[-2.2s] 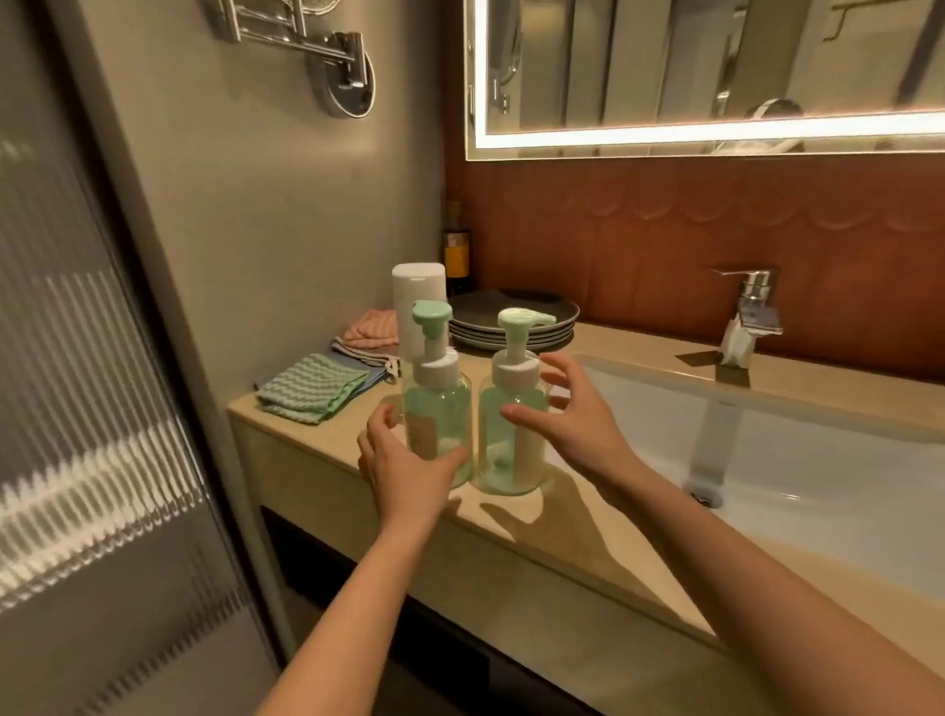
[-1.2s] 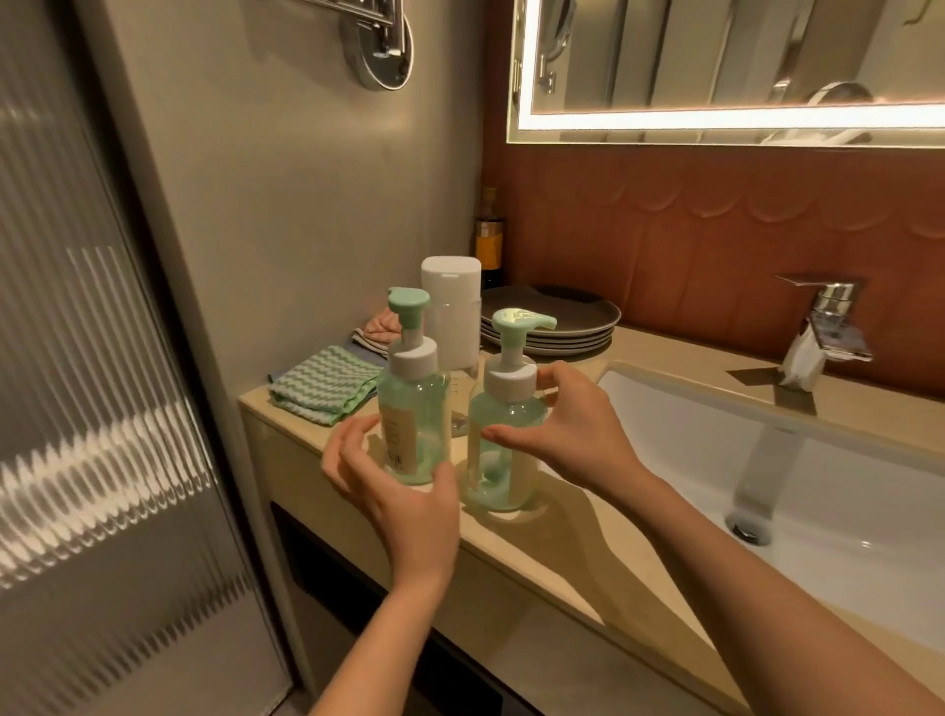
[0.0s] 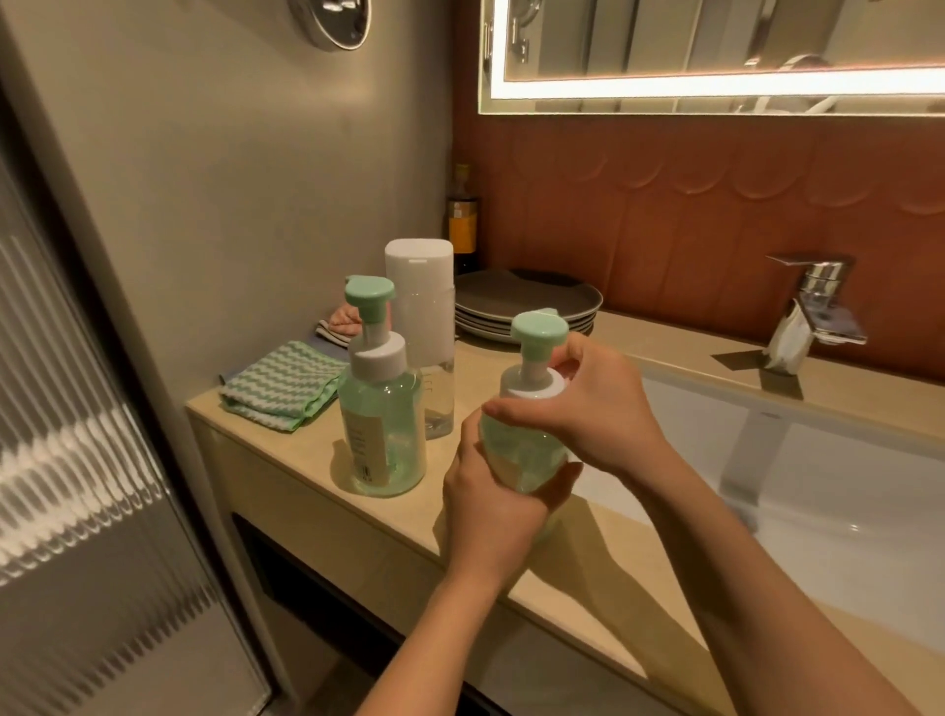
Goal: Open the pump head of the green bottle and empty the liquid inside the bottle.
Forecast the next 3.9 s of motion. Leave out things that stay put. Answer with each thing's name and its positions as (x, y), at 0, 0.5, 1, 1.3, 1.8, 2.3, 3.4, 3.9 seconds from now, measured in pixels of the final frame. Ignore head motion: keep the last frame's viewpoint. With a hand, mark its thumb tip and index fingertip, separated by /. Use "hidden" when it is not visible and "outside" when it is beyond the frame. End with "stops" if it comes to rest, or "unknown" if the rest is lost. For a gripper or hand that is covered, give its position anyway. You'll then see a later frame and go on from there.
green and white pump head: (534, 359) (532, 360) (536, 363) (535, 361) (536, 360) (537, 359) (532, 354) (577, 261)
right hand: (482, 402)/(523, 364) (452, 400)/(518, 345) (461, 411)/(509, 335) (486, 400)/(507, 357) (488, 400)/(522, 355) (493, 402)/(525, 359) (483, 387)/(528, 357) (547, 270)/(584, 227)

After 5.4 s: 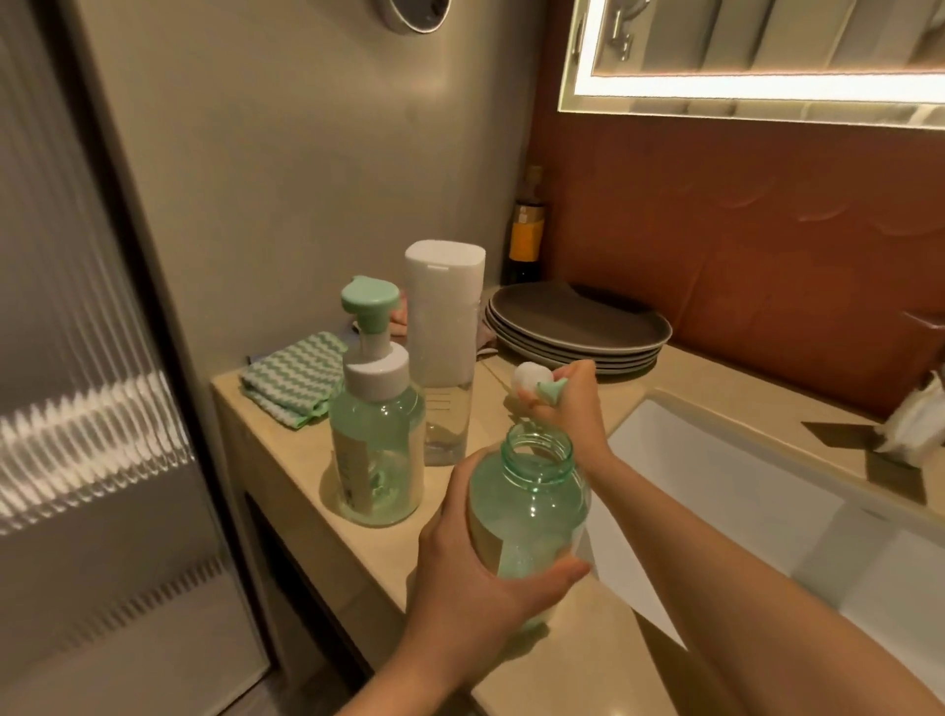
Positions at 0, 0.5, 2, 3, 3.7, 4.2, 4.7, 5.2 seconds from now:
green translucent bottle: (378, 455) (378, 455) (331, 454) (530, 563) (524, 543) stops
green translucent bottle: (527, 517) (525, 523) (453, 483) (428, 460) stops
green and white pump head: (374, 338) (374, 338) (331, 333) (560, 432) (560, 415) (559, 428) (562, 419) (565, 419)
green and white pump head: (540, 384) (468, 415) stops
left hand: (605, 581)/(527, 445) (605, 582)/(493, 428) (389, 464)/(305, 374) (609, 623)/(508, 463) (592, 593)/(493, 479) (602, 585)/(493, 472) (594, 585)/(492, 474) (599, 596)/(491, 479)
right hand: (518, 399)/(551, 378) (529, 420)/(569, 355) (431, 441)/(492, 384) (748, 446)/(658, 395) (464, 460)/(565, 440) (506, 495)/(510, 419) (484, 451)/(544, 421) (464, 447)/(565, 395)

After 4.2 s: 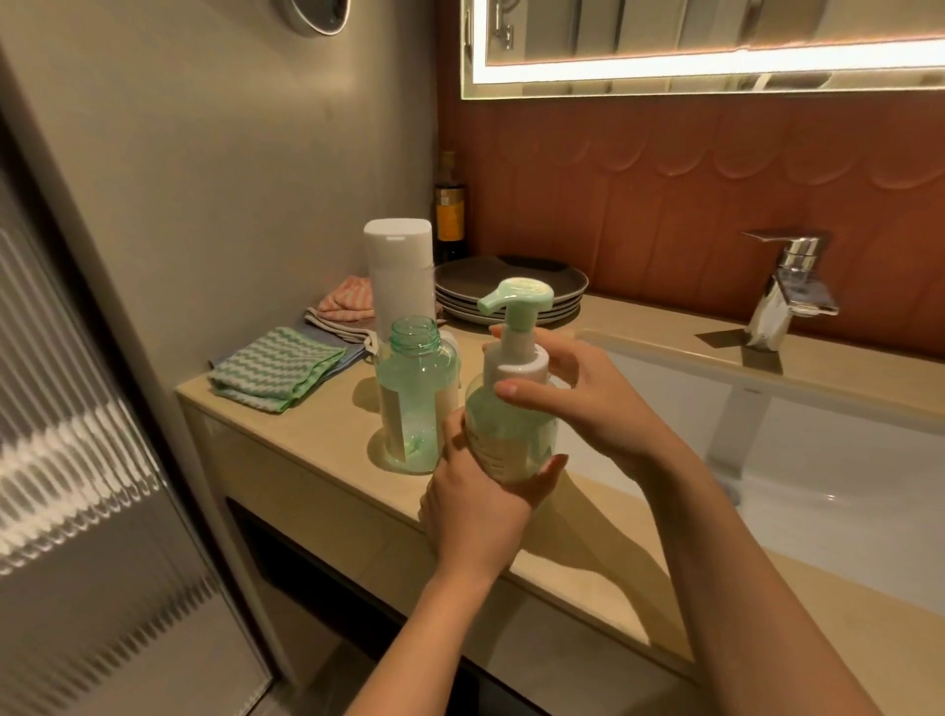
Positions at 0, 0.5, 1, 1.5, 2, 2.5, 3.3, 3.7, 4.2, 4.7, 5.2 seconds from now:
green and white pump head: (518, 332) (517, 332) (519, 331) (520, 331) (514, 330) (511, 332) (508, 334) (510, 334) (526, 302) (638, 224) (634, 308)
right hand: (489, 388)/(480, 339) (464, 368)/(504, 339) (450, 365)/(517, 316) (458, 368)/(517, 304) (461, 370)/(493, 314) (485, 371)/(492, 322) (448, 379)/(507, 310) (488, 369)/(504, 302) (484, 339)/(553, 268) (602, 238)/(679, 192) (616, 302)/(671, 293)

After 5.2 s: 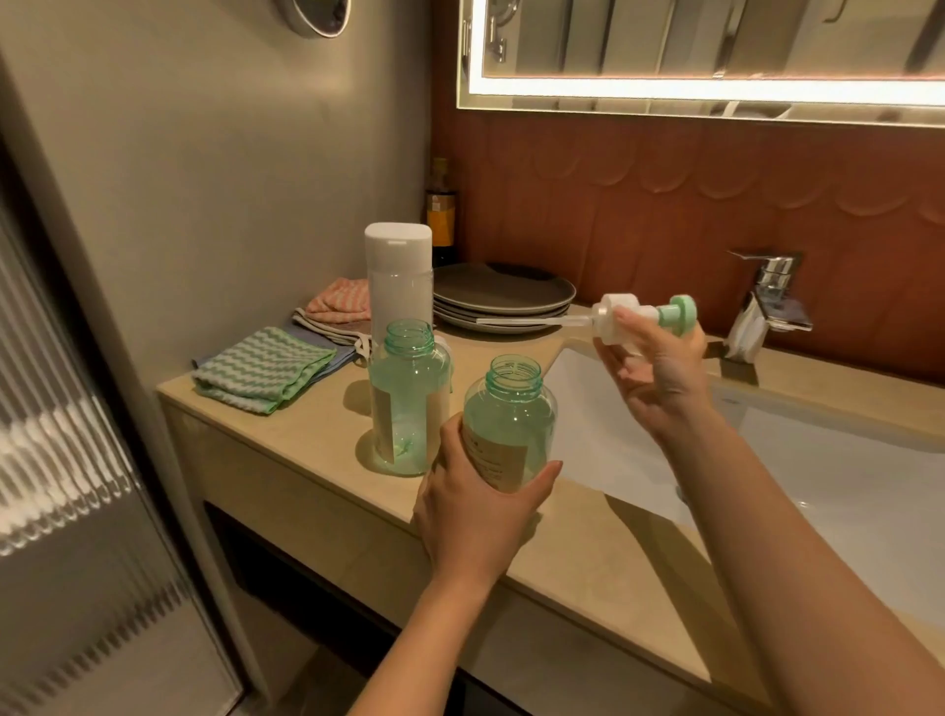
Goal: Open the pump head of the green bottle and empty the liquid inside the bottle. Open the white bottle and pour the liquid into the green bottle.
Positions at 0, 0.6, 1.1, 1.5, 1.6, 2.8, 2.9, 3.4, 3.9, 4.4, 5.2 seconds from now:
green and white pump head: (635, 319) (510, 324) (491, 359) (471, 365) (471, 365) (471, 365) (471, 365) (471, 365) (471, 365) hidden hidden
tall white and clear bottle: (400, 301) (400, 301) (400, 301) (400, 301) (400, 301) (400, 301) (400, 301) (374, 303) (289, 248) (643, 421) (682, 464)
white bottle cap: (399, 245) (399, 245) (399, 245) (399, 245) (399, 245) (399, 245) (399, 245) (370, 236) (282, 61) (726, 176) (707, 347)
left hand: (561, 463)/(467, 411) (564, 469)/(471, 408) (565, 472)/(471, 411) (566, 472)/(461, 410) (568, 472)/(461, 408) (401, 287)/(356, 267) (419, 301)/(380, 273) (407, 311)/(370, 273) (349, 185)/(273, 141) (756, 361)/(610, 268) (760, 443)/(644, 378)
right hand: (611, 313)/(661, 305) (494, 342)/(536, 324) (500, 376)/(509, 365) (502, 358)/(529, 340) (512, 361)/(534, 343) (545, 295)/(515, 323) (545, 298)/(512, 323) (564, 314)/(535, 338) (579, 217)/(559, 239) outside/(744, 98) (646, 323)/(702, 327)

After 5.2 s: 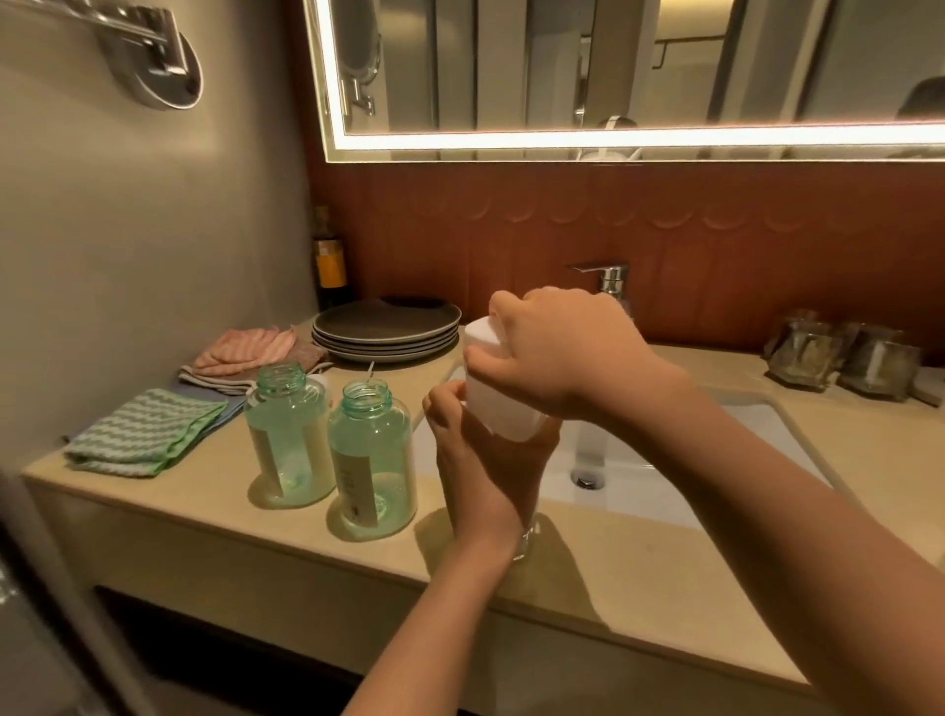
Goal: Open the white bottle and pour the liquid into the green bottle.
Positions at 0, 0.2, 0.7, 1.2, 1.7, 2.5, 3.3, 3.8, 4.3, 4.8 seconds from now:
tall white and clear bottle: (506, 443) (505, 449) (502, 450) (504, 450) (505, 449) (488, 464) (403, 466) (428, 454) (473, 379) (461, 356)
white bottle cap: (495, 348) (491, 347) (498, 348) (488, 348) (505, 355) (486, 356) (505, 502) (519, 529) stops
left hand: (562, 416)/(475, 380) (563, 417)/(494, 381) (556, 429)/(489, 378) (558, 427)/(488, 378) (557, 430)/(485, 376) (545, 446)/(476, 379) (477, 461)/(401, 385) (508, 443)/(430, 364) (565, 364)/(468, 301) (328, 438)/(317, 401)
right hand: (451, 337)/(501, 333) (416, 326)/(504, 346) (453, 350)/(449, 323) (432, 334)/(503, 342) (419, 335)/(509, 319) (416, 354)/(478, 341) (513, 532)/(457, 453) (459, 531)/(449, 360) (420, 424)/(479, 307) (422, 388)/(462, 270)

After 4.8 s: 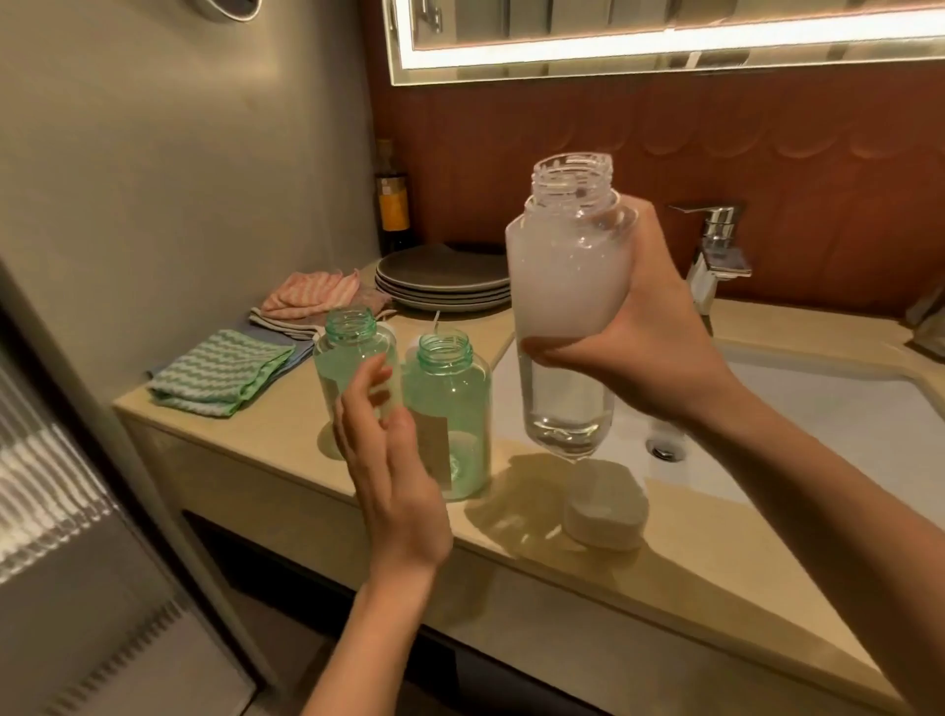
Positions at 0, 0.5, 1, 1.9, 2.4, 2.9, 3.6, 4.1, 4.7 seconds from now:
green translucent bottle: (447, 418) (476, 399) (489, 402) (494, 409) stops
tall white and clear bottle: (569, 307) (532, 293) (536, 302) (547, 309) (551, 306) (554, 301) stops
left hand: (408, 396)/(393, 353) (539, 419)/(434, 345) (548, 428)/(457, 361) (523, 425)/(450, 361) (529, 421)/(450, 365) (500, 415)/(454, 366) (550, 455)/(459, 368) (549, 451)/(458, 364) (472, 414)/(462, 361)
right hand: (517, 344)/(573, 198) (510, 337)/(522, 221) (535, 352)/(516, 252) (548, 353)/(509, 262) (552, 346)/(510, 259) (553, 338)/(510, 258) (555, 333)/(511, 256) (560, 326)/(511, 254) (562, 324)/(511, 256)

